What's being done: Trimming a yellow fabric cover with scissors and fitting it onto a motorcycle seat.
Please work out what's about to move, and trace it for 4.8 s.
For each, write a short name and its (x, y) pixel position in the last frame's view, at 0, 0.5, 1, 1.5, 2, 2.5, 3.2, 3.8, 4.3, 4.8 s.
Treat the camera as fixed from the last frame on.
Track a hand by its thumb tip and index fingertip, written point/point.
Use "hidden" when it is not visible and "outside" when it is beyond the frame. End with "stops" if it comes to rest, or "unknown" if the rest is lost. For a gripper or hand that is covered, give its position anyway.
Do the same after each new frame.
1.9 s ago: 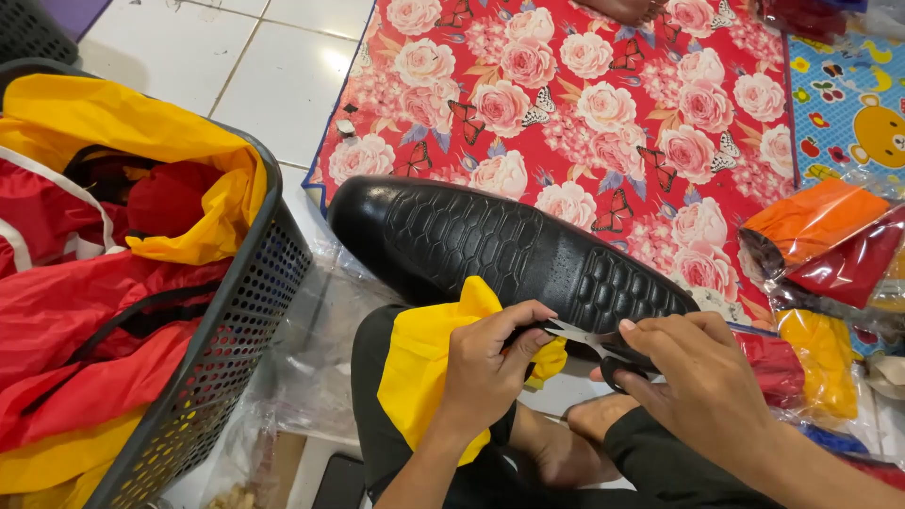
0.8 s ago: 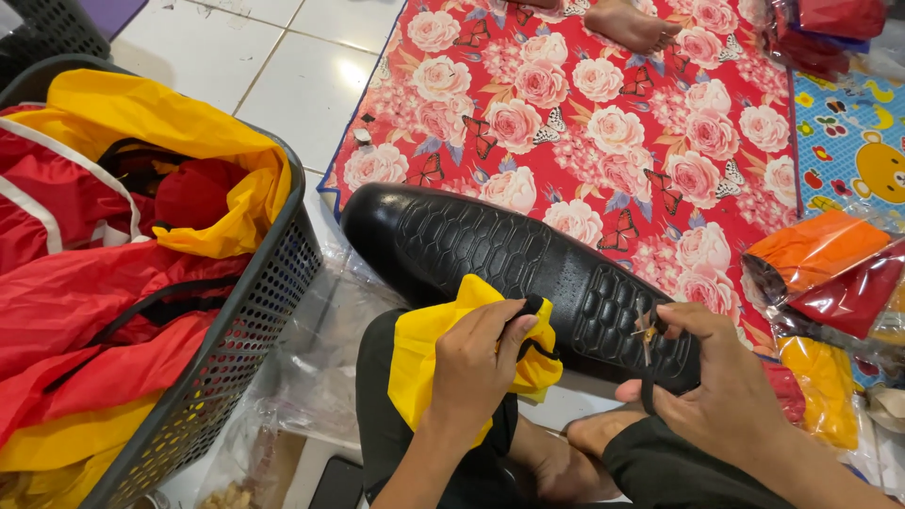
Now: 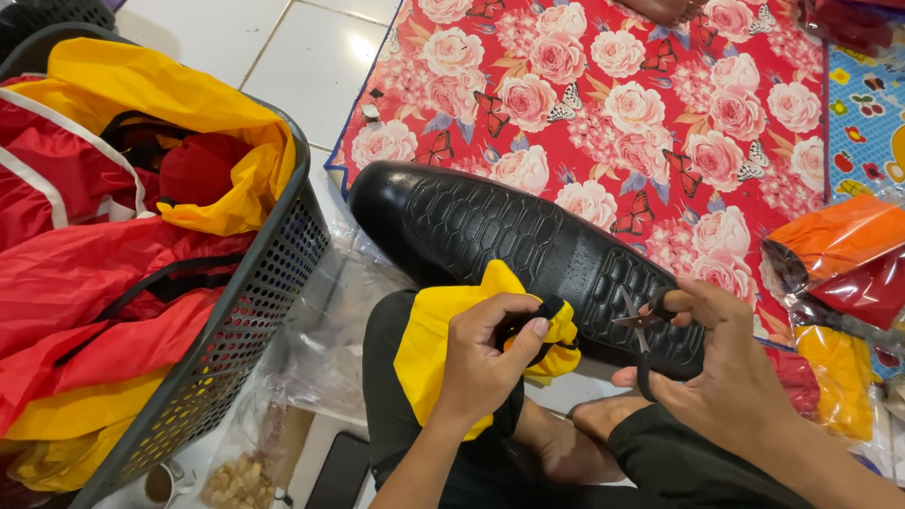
yellow fabric cover with black trim: (447, 339) (460, 347) (455, 350) (447, 355) (441, 351) (440, 355) (443, 345) (457, 368) (450, 355) (445, 355)
black-handled scissors: (639, 322) (619, 335) (608, 344) (611, 347) (616, 348) (635, 334) (618, 358) (613, 348) (603, 355) (599, 349)
left hand: (543, 323)/(542, 309) (542, 331)/(552, 319) (564, 341)/(565, 316) (564, 347)/(562, 321) (563, 360)/(558, 330) (562, 352)/(556, 327) (571, 354)/(559, 346) (562, 341)/(557, 325) (550, 335)/(552, 320) (548, 337)/(554, 313)
right hand: (623, 381)/(690, 284) (644, 379)/(671, 296) (632, 389)/(660, 297) (626, 382)/(645, 313) (654, 341)/(654, 339) (662, 353)/(691, 327) (654, 386)/(663, 342) (643, 387)/(649, 310) (639, 394)/(630, 315) (639, 388)/(631, 308)

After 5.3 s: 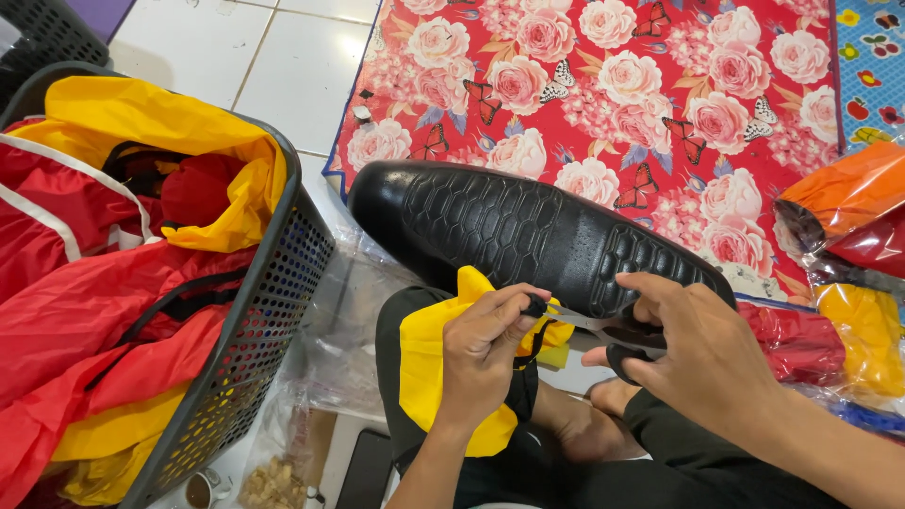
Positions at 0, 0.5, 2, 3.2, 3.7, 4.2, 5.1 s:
black-handled scissors: (597, 325) (595, 324) (599, 323) (601, 322) (604, 317) (601, 323) (609, 310)
right hand: (639, 356)/(627, 280) (635, 346)/(625, 281) (615, 330)/(638, 328) (600, 341)/(648, 317) (604, 338)/(649, 311) (626, 333)/(645, 308) (599, 343)/(661, 294)

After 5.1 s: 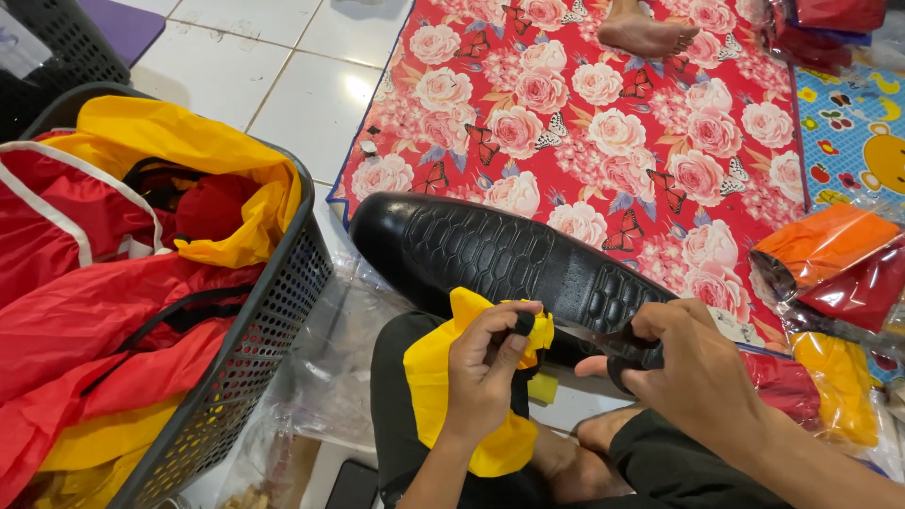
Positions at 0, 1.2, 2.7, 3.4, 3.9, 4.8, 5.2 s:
yellow fabric cover with black trim: (444, 370) (436, 369) (434, 368) (436, 358) (435, 344) (428, 364) (484, 388)
black-handled scissors: (600, 341) (587, 355) (596, 351) (590, 347) (596, 339) (611, 329) (605, 324)
left hand: (523, 333)/(529, 326) (540, 345)/(533, 336) (513, 328)/(521, 312) (514, 326)/(508, 304) (518, 334)/(516, 310) (524, 333)/(506, 295) (495, 326)/(495, 279)
right hand: (590, 372)/(647, 327) (588, 386)/(629, 336) (576, 368)/(633, 345) (576, 375)/(621, 330) (627, 366)/(620, 324) (650, 356)/(631, 310) (637, 360)/(631, 303)

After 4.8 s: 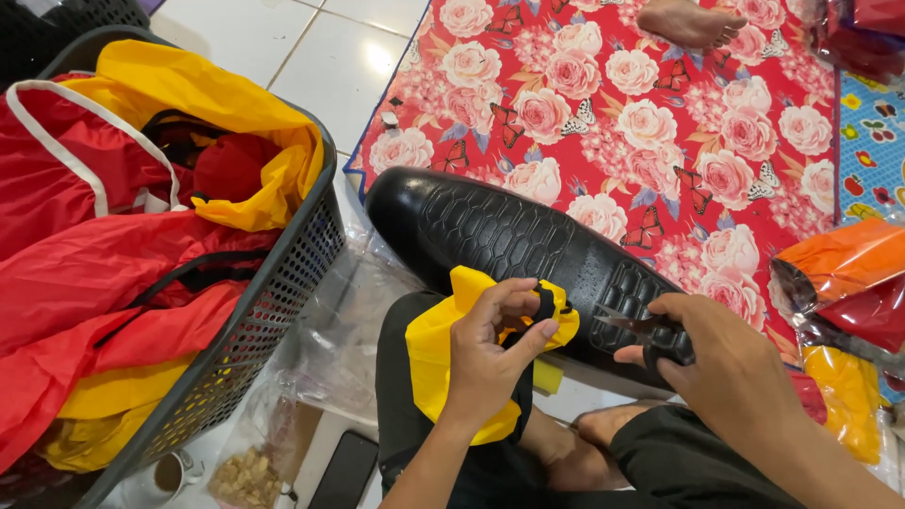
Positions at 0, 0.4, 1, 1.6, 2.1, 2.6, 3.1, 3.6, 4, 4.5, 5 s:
yellow fabric cover with black trim: (450, 346) (505, 375) (516, 391) (543, 390) (546, 387) (542, 364) (533, 368) (531, 376) (559, 366) (524, 349) (579, 285)
black-handled scissors: (636, 327) (631, 321) (623, 318) (608, 332) (612, 331) (606, 330) (605, 337) (610, 344) (787, 308) (737, 352) (730, 353)
left hand: (552, 324)/(536, 283) (521, 313)/(524, 266) (540, 301)/(550, 284) (544, 311)/(543, 311) (543, 314)/(556, 324) (561, 328)/(553, 317) (554, 336)/(549, 327) (552, 345)/(546, 332) (554, 325)/(546, 328) (469, 320)/(473, 326) (525, 303)/(508, 260)
right hand: (675, 358)/(661, 309) (661, 361)/(662, 302) (649, 361)/(646, 302) (623, 361)/(635, 320) (640, 364)/(635, 319) (636, 364)/(630, 319) (638, 368)/(627, 325) (646, 367)/(633, 332) (740, 330)/(796, 306) (712, 355)/(740, 361) (706, 353)/(731, 359)

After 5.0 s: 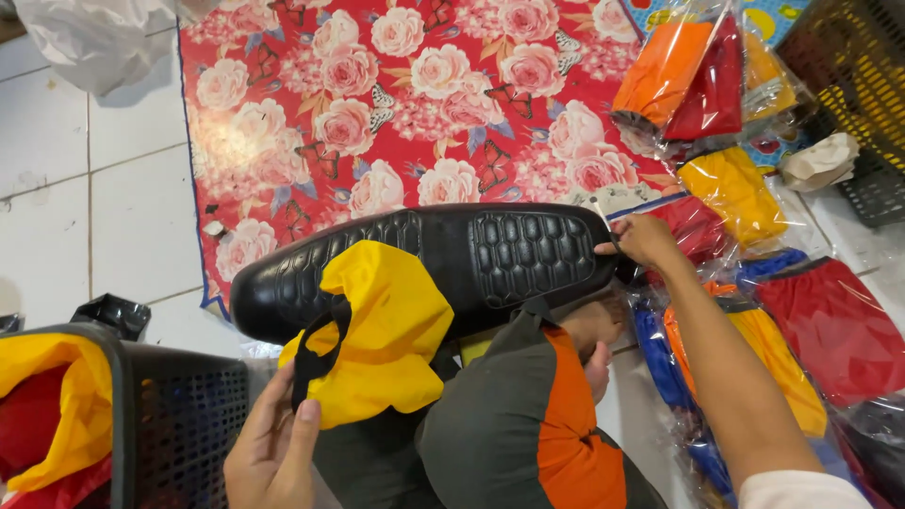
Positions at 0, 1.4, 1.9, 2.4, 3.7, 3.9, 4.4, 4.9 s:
yellow fabric cover with black trim: (371, 332) (371, 378) (367, 394) (395, 389) (357, 368) (374, 357) (360, 355) (329, 368)
left hand: (314, 398)/(287, 362) (342, 283)/(339, 272) (307, 349)/(332, 334) (343, 361)/(372, 339) (365, 338)/(363, 294) (379, 327)/(374, 306) (349, 396)/(368, 394) (236, 390)/(255, 410)
right hand: (593, 250)/(619, 238) (425, 339)/(420, 295) (405, 296)/(405, 301) (400, 278)/(399, 282) (412, 313)/(400, 303) (419, 310)/(412, 296) (435, 316)/(445, 331) (437, 313)/(437, 306)

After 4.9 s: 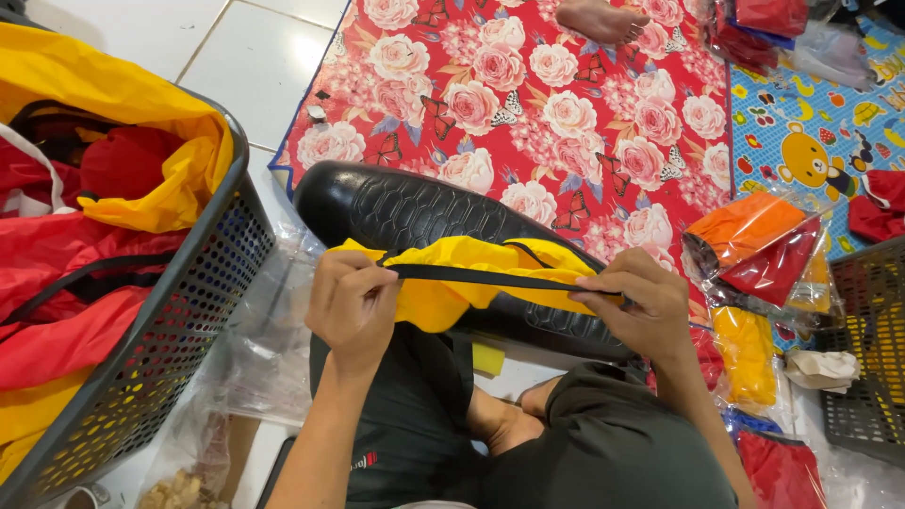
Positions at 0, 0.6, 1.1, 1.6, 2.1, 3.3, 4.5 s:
yellow fabric cover with black trim: (467, 276) (435, 296) (461, 279) (461, 273) (471, 312) (474, 301) (526, 303)
left hand: (382, 246)/(391, 271) (513, 284)/(527, 269) (490, 317)/(518, 309) (488, 300)/(499, 289) (469, 278)/(495, 274) (575, 231)/(555, 220) (494, 251)/(493, 239)
right hand: (575, 287)/(580, 281) (569, 294)/(565, 285) (579, 284)/(588, 292) (590, 276)/(593, 270) (613, 279)/(596, 319) (580, 265)/(575, 278) (539, 290)/(527, 271)

